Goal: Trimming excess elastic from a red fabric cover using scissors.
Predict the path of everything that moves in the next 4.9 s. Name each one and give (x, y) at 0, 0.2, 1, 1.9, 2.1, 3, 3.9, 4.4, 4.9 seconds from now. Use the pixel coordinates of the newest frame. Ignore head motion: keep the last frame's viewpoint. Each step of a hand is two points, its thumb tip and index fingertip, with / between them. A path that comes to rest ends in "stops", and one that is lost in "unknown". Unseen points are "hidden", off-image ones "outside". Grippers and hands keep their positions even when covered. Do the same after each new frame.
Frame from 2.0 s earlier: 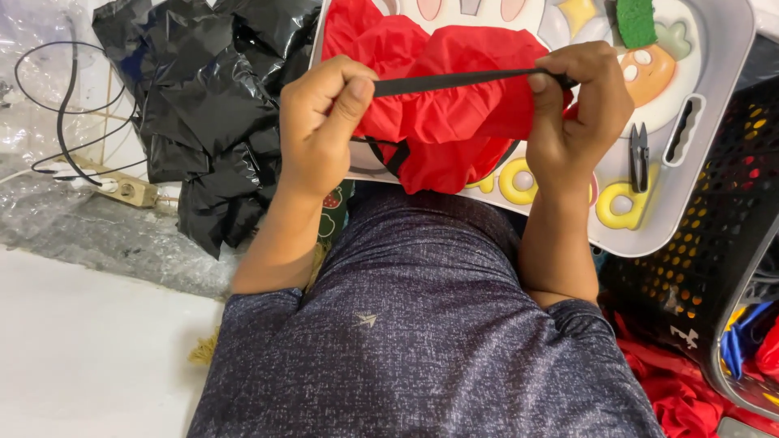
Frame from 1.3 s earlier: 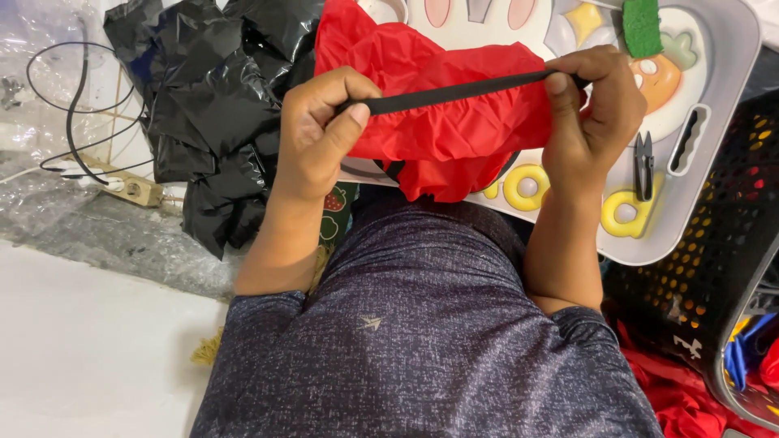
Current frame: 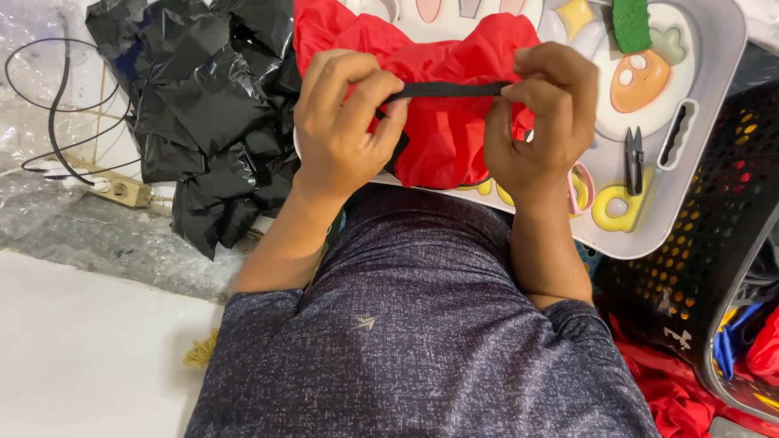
red fabric cover with black elastic: (438, 91) (439, 87) (441, 123) (439, 125) (439, 126) (456, 131) (467, 132) (481, 131) (480, 131)
left hand: (398, 89)/(397, 86) (418, 94)/(411, 87) (364, 87)/(361, 121) (365, 113)/(367, 119) (363, 119)/(373, 114) (417, 134)/(423, 121) (422, 128)/(415, 121) (426, 126)/(420, 120) (426, 125)/(435, 112)
right hand: (501, 97)/(513, 92) (479, 102)/(489, 92) (564, 71)/(563, 72) (573, 72)/(571, 73) (568, 73)/(566, 74) (472, 115)/(478, 109) (512, 207)/(520, 179) (641, 425)/(656, 430) (616, 354)/(640, 356)

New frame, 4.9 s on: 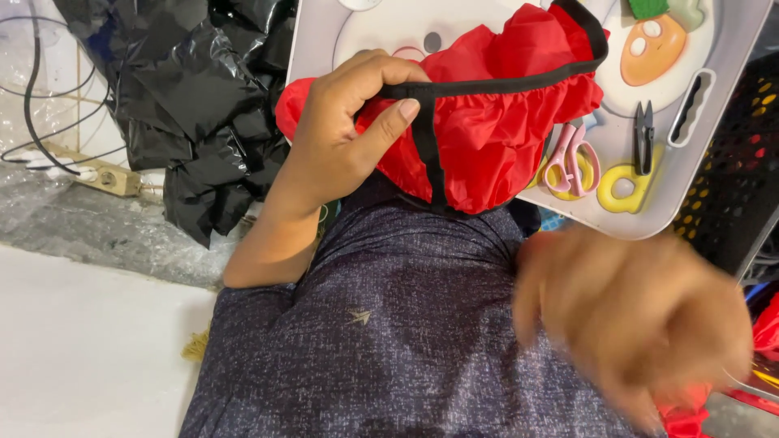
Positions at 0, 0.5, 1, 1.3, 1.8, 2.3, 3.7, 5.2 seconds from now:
red fabric cover with black elastic: (475, 116) (458, 118) (455, 130) (488, 121) (476, 118) (486, 120) (481, 108) (480, 119)
black thread snips: (643, 139) (643, 139) (643, 139) (644, 136) (645, 134) (558, 141) (492, 126) (631, 144)
left hand: (416, 110)/(426, 95) (421, 118)/(425, 113) (429, 107)/(429, 101) (429, 104)/(429, 102) (439, 111)/(441, 109) (445, 115)/(454, 107) (463, 126)/(460, 114) (451, 108)/(456, 98)
right hand: (620, 365)/(645, 367) (469, 86)/(470, 95) (452, 80)/(454, 77) (614, 93)/(647, 62) (637, 160)/(659, 140) (545, 147)/(557, 118) (482, 141)/(495, 112) (564, 169)/(583, 153)

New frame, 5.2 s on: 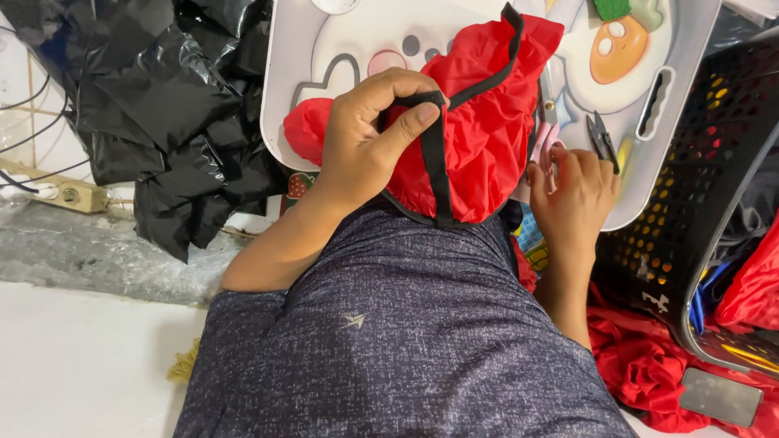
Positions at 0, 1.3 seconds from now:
red fabric cover with black elastic: (465, 124) (448, 138)
pink-handled scissors: (547, 131) (503, 150)
right hand: (538, 168)/(555, 153) (496, 210)/(512, 174)

